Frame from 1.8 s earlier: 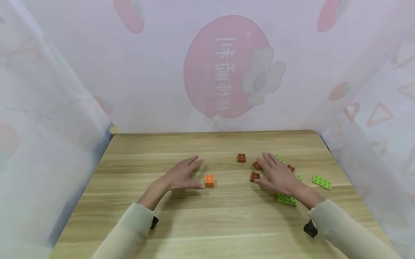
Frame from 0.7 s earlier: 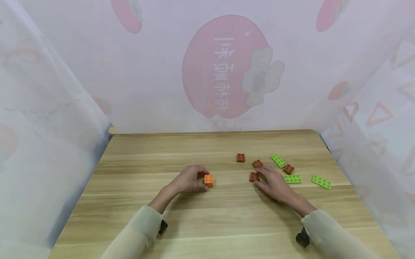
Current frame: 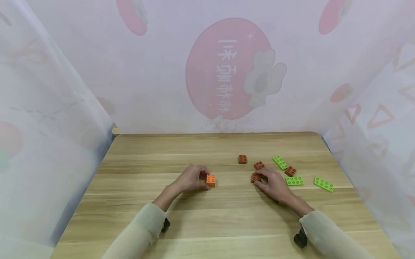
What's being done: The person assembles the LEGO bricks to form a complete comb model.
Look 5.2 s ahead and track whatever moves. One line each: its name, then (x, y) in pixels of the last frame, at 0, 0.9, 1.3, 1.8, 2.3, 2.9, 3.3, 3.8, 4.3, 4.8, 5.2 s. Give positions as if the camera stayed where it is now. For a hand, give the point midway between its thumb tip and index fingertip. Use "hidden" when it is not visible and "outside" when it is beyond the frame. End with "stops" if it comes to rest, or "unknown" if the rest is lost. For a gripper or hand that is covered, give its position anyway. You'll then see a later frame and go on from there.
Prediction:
brown 2x2 LEGO brick: (255, 178) (247, 169) (238, 168) (231, 169) (223, 170) (216, 173) (213, 175) stops
right hand: (246, 176) (238, 169) (229, 168) (221, 168) (214, 171) (208, 174) (205, 174) stops

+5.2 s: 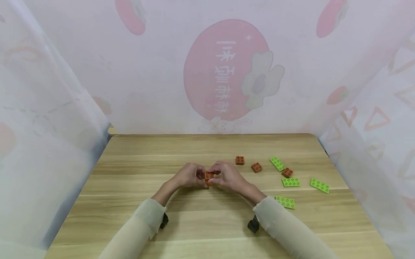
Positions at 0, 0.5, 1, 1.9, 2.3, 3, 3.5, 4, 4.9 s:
right hand: (200, 176) (200, 175) (204, 174) (229, 178) (241, 179) (262, 189) (270, 198) (270, 201) (268, 199)

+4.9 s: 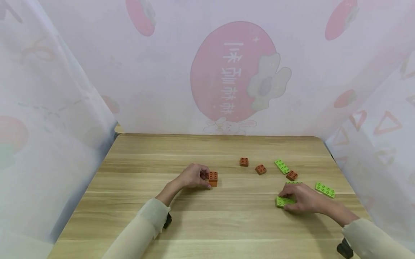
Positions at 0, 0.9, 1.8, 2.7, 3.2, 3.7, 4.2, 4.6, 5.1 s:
lime green 2x4 LEGO plate: (286, 202) (262, 185) (239, 177) (223, 174) (220, 173) stops
right hand: (272, 201) (250, 184) (227, 176) (212, 174) (208, 174) stops

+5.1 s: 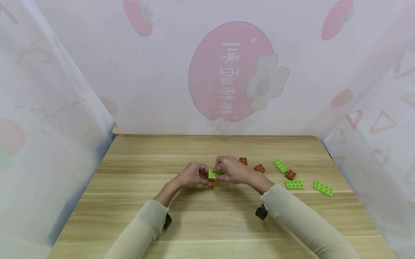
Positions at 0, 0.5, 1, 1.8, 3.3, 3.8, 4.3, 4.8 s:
right hand: (205, 174) (205, 174) (205, 175) (205, 175) (214, 170) (226, 165) (239, 164) (247, 167)

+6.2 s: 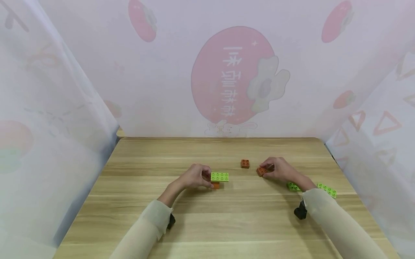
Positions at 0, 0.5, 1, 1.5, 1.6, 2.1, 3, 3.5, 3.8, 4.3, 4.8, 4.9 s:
brown 2x2 LEGO brick: (262, 171) (261, 169) (256, 168) (250, 168) (248, 168) (238, 168) (224, 169) (220, 171) stops
right hand: (253, 171) (253, 169) (247, 168) (241, 168) (239, 168) (229, 168) (215, 171) (211, 172) stops

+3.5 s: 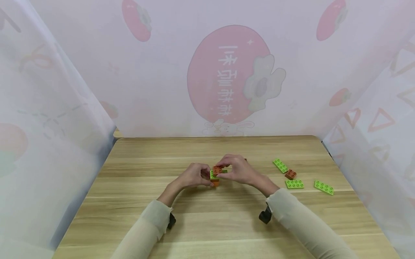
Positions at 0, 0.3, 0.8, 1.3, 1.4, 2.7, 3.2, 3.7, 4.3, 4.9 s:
right hand: (208, 171) (207, 172) (206, 172) (205, 173) (205, 172) (206, 173) (212, 171) (223, 171) (237, 173) (252, 174)

